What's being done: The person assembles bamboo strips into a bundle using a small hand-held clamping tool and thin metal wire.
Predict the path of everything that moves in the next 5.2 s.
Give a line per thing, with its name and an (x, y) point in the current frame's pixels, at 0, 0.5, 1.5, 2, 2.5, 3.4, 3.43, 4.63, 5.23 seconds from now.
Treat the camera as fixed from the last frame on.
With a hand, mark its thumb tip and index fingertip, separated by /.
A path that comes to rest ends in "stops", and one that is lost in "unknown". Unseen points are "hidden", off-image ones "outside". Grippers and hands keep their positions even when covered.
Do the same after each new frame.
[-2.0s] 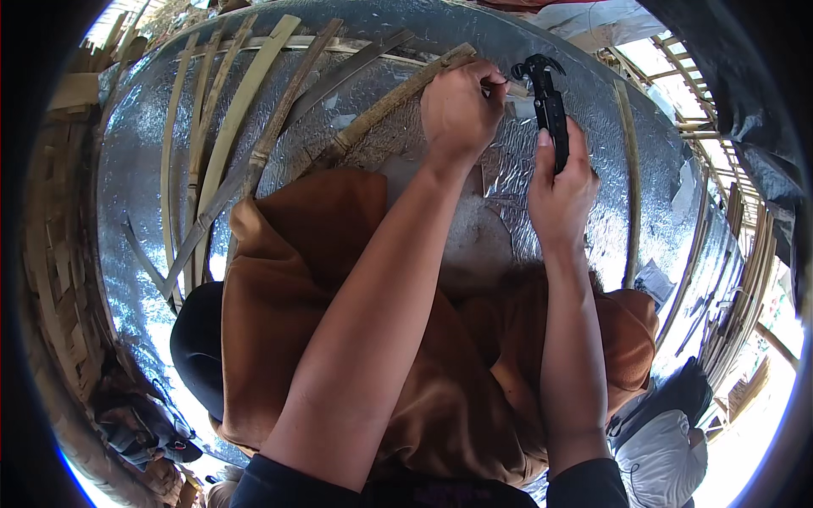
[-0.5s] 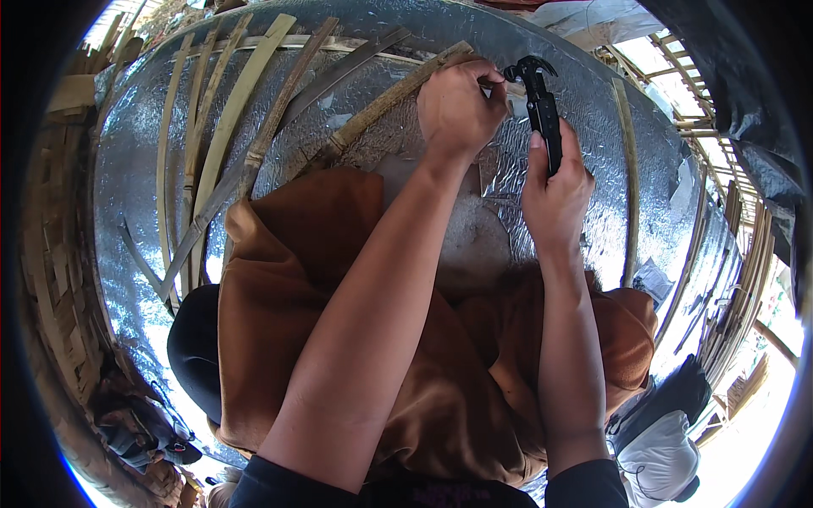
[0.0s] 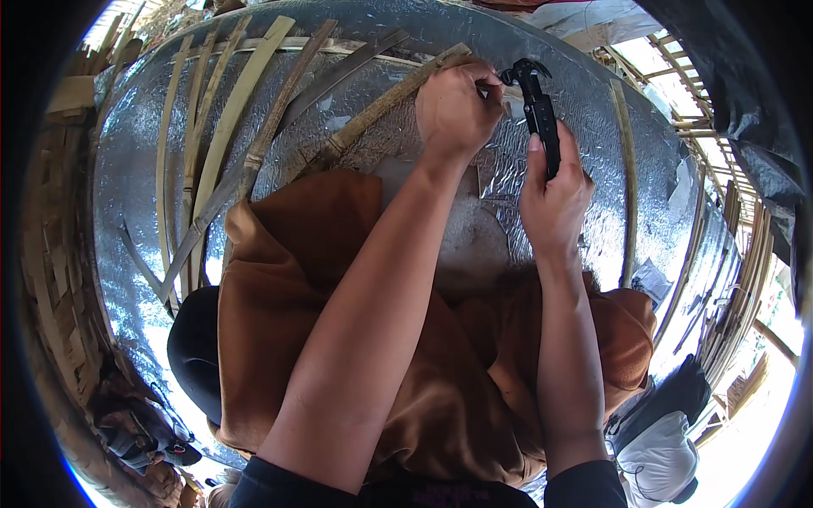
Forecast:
black multi-tool hammer: (539, 110) (556, 107) (570, 107) (562, 107) (546, 113) (569, 105) (543, 107) (570, 113) (570, 104)
right hand: (537, 141)/(554, 120) (546, 137)/(560, 118) (557, 138)/(578, 117) (542, 138)/(567, 117) (535, 144)/(556, 121) (562, 137)/(590, 116) (552, 140)/(578, 118) (546, 146)/(576, 122) (546, 139)/(574, 114)

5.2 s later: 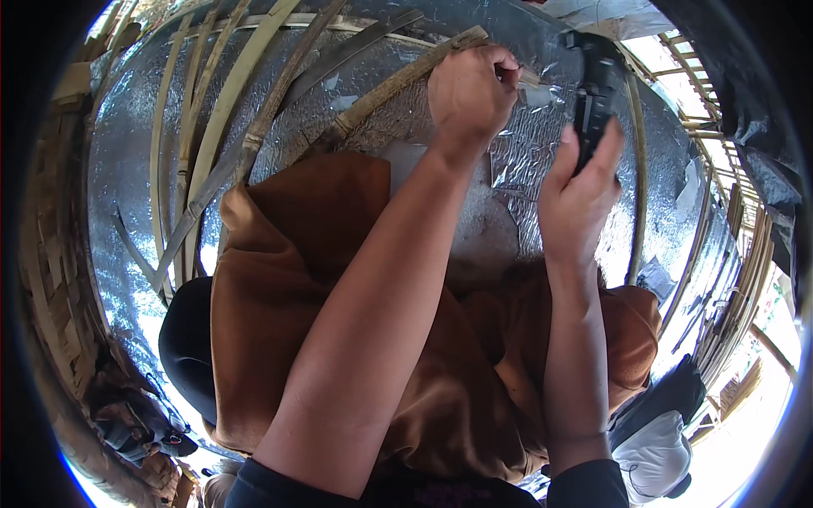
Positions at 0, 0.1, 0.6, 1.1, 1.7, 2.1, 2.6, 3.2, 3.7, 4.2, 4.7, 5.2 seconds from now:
black multi-tool hammer: (593, 99) (557, 107) (609, 107) (591, 110) (572, 108) (581, 95) (559, 62) (544, 61) stops
left hand: (514, 75)/(509, 71) (515, 75)/(509, 71) (517, 77)/(509, 72) (516, 75)/(507, 67) (500, 74)/(497, 67) (494, 73)/(490, 66) (500, 79)/(497, 71) (499, 76)/(491, 68) (499, 73)/(491, 66) (499, 75)/(496, 65) stops
right hand: (567, 133)/(596, 109) (551, 137)/(575, 110) (587, 132)/(619, 113) (575, 128)/(577, 123) (559, 124)/(565, 118) (557, 108)/(557, 111) (512, 60)/(540, 72) (498, 66)/(528, 67) (499, 63)/(528, 67) (500, 63)/(530, 72) (501, 62)/(530, 73) (509, 62)/(533, 71)

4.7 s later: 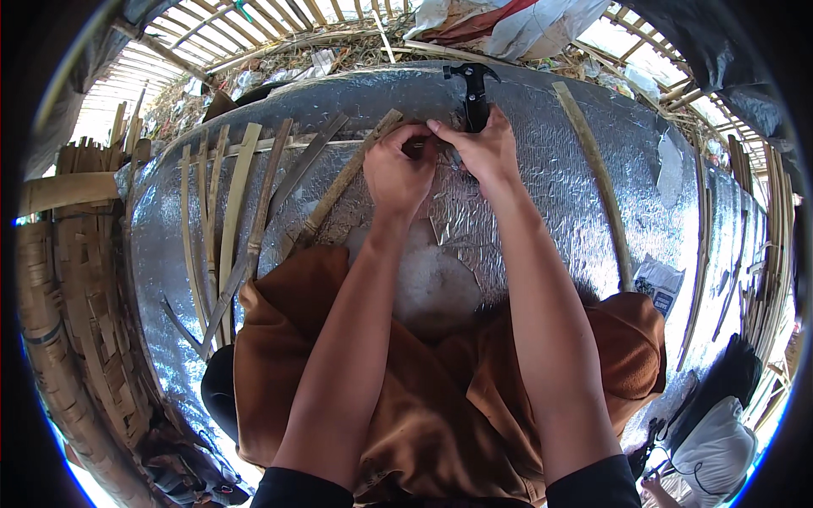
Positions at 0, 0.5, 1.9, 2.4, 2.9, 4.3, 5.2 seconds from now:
black multi-tool hammer: (475, 105) (477, 106) (478, 131) (489, 131) (484, 136) (469, 143) (496, 122)
right hand: (430, 125)/(468, 119) (439, 120)/(468, 117) (490, 154)/(497, 123) (493, 157)/(499, 124) (487, 163)/(497, 131) (482, 168)/(490, 133) (490, 157)/(502, 118)

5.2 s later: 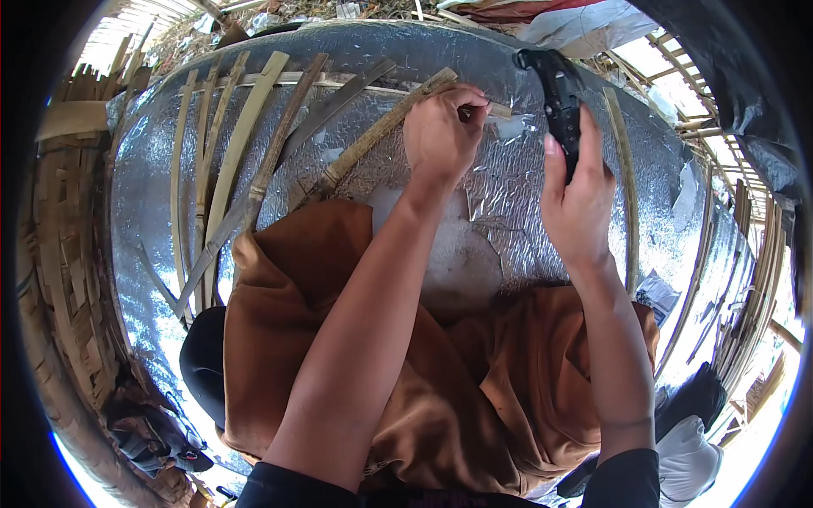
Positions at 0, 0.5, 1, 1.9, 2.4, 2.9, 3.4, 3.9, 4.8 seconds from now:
black multi-tool hammer: (561, 109) (537, 121) (525, 128) (539, 120) (539, 121) (533, 123) (546, 120) (548, 121) (541, 126)
right hand: (548, 142)/(568, 107) (538, 151)/(554, 114) (534, 156)/(545, 119) (542, 142)/(546, 131) (540, 145)/(545, 130) (535, 147)/(542, 130) (539, 151)/(557, 117) (535, 155)/(554, 122) (530, 159)/(548, 123)

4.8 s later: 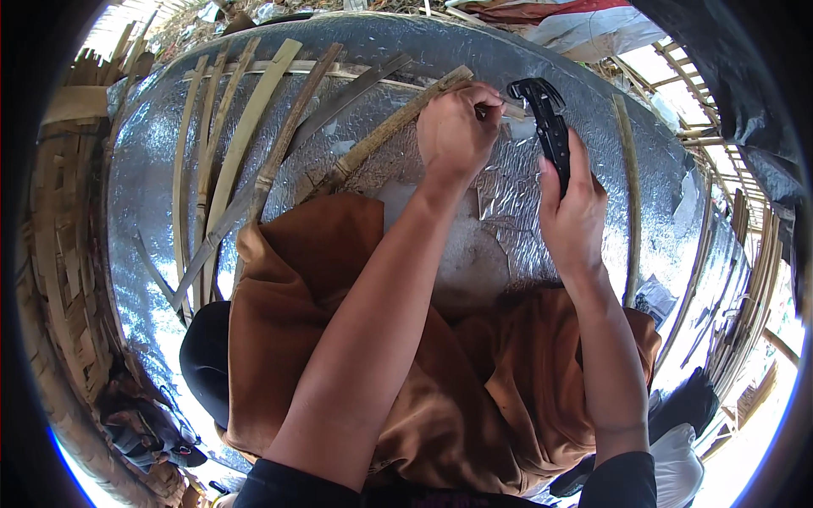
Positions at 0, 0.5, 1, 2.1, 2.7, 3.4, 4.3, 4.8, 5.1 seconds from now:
right hand: (538, 162)/(556, 127) (546, 157)/(566, 126) (542, 161)/(560, 123) (539, 162)/(561, 123) (539, 164)/(558, 124) (553, 151)/(574, 113) (545, 154)/(557, 122) stops

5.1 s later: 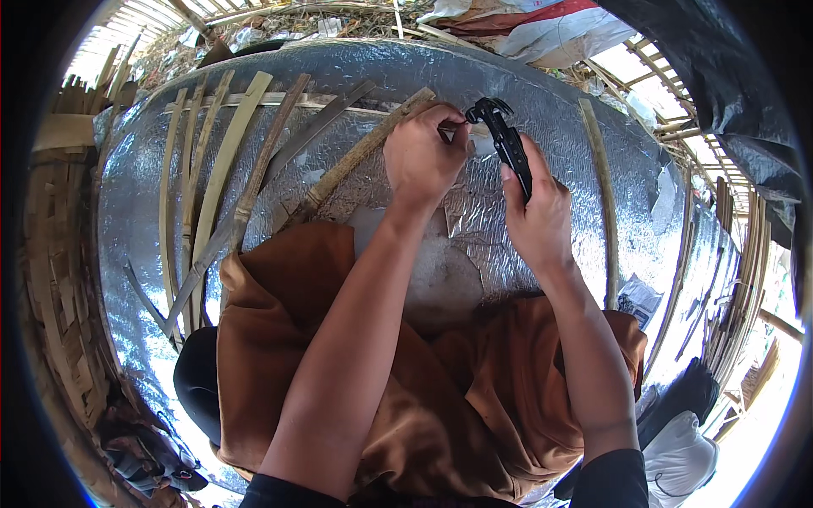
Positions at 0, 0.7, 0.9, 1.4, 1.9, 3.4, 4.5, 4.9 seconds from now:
black multi-tool hammer: (507, 144) (497, 136) (495, 139) (503, 164) (498, 166) (405, 132) (425, 145) (430, 144)
left hand: (463, 126)/(456, 117) (516, 136)/(484, 151) (506, 138)/(486, 151) (508, 146)/(485, 157) (503, 149)/(481, 161) (427, 143)/(425, 135) (429, 166)/(412, 144) (432, 168)/(416, 145)
right hand: (508, 170)/(521, 133) (500, 177)/(514, 139) (498, 185)/(517, 138) (524, 146)/(528, 121) (484, 138)/(475, 112) (456, 130)/(459, 122) stops

